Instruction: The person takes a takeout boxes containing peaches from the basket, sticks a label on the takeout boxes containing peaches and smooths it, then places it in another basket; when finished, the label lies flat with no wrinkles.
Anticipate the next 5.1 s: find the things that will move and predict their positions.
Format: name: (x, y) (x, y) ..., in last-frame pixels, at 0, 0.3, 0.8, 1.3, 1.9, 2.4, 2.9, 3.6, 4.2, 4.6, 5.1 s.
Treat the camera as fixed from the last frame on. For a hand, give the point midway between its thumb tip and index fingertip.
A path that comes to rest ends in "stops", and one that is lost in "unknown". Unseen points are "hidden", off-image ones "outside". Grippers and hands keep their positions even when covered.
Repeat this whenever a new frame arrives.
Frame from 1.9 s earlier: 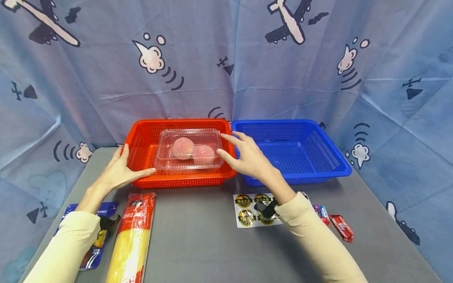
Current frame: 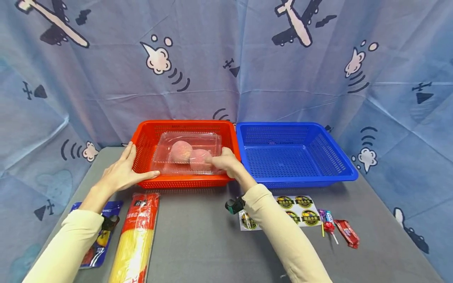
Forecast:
clear plastic box of peaches: (188, 153) (187, 151) (187, 146) (188, 146) (187, 183) (189, 234) (196, 228) (197, 224) stops
left hand: (154, 157) (154, 156) (154, 156) (154, 156) (153, 156) (154, 156) (154, 156) (154, 156) (157, 157) (164, 177) (181, 213)
right hand: (217, 157) (216, 152) (219, 146) (228, 144) (239, 179) (237, 218) (240, 220) (240, 223) (248, 215) (257, 206) (253, 216)

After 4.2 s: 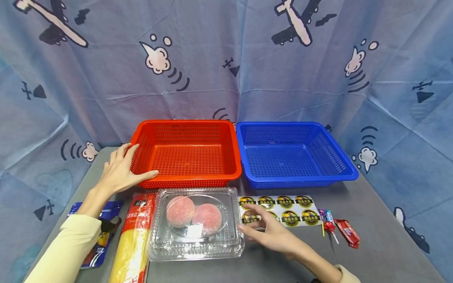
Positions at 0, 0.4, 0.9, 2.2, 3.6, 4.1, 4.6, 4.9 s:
round black and gold label sticker: (251, 219) (251, 219) (251, 219) (250, 219) (252, 207) (237, 206) (213, 206) (202, 205)
left hand: (156, 157) (163, 177) (181, 213) (186, 220) stops
right hand: (248, 215) (257, 206) (253, 216) (253, 220) (258, 206) (244, 205) (221, 206) (211, 207)

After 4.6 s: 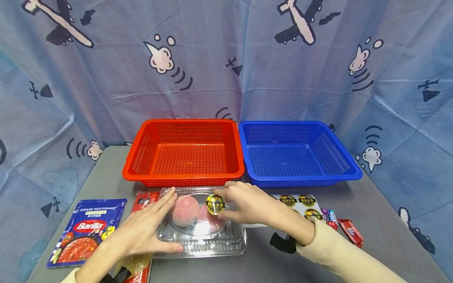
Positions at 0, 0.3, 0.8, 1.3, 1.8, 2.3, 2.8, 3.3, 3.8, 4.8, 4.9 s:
round black and gold label sticker: (215, 204) (204, 203) (195, 209) (199, 211) (196, 213) (197, 215) (197, 215) (197, 213) stops
right hand: (224, 205) (213, 206) (207, 214) (212, 216) (203, 212) (199, 214) (200, 218) (207, 217) (214, 213) (225, 218) (226, 219)

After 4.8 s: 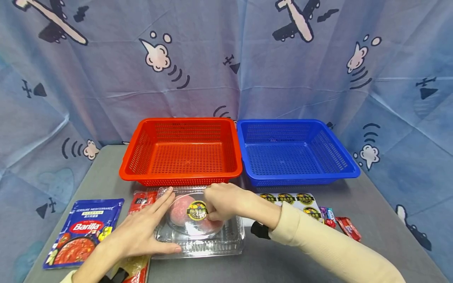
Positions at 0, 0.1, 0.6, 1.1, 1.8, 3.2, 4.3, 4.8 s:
clear plastic box of peaches: (197, 222) (197, 222) (197, 222) (197, 222) (197, 222) (197, 222) (208, 222) (209, 222)
round black and gold label sticker: (197, 211) (198, 210) (197, 210) (196, 211) (196, 212) (198, 210) (208, 210) (208, 209)
left hand: (187, 218) (188, 218) (187, 218) (187, 218) (187, 219) (187, 218) (183, 211) (178, 215)
right hand: (223, 217) (224, 219) (217, 217) (206, 216) (201, 212) (222, 208) (333, 158) (346, 163)

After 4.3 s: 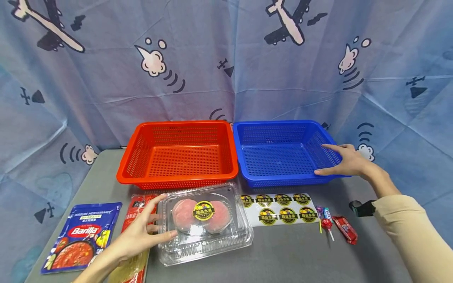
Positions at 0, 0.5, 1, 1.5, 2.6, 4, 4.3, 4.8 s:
clear plastic box of peaches: (204, 223) (206, 223) (208, 221) (211, 227) (261, 151) (280, 154) stops
round black and gold label sticker: (204, 211) (205, 210) (207, 208) (210, 212) (260, 138) (281, 145) stops
left hand: (179, 212) (175, 217) (177, 214) (176, 216) (227, 143) (265, 146) (269, 154) (268, 155)
right hand: (328, 158) (340, 162) stops

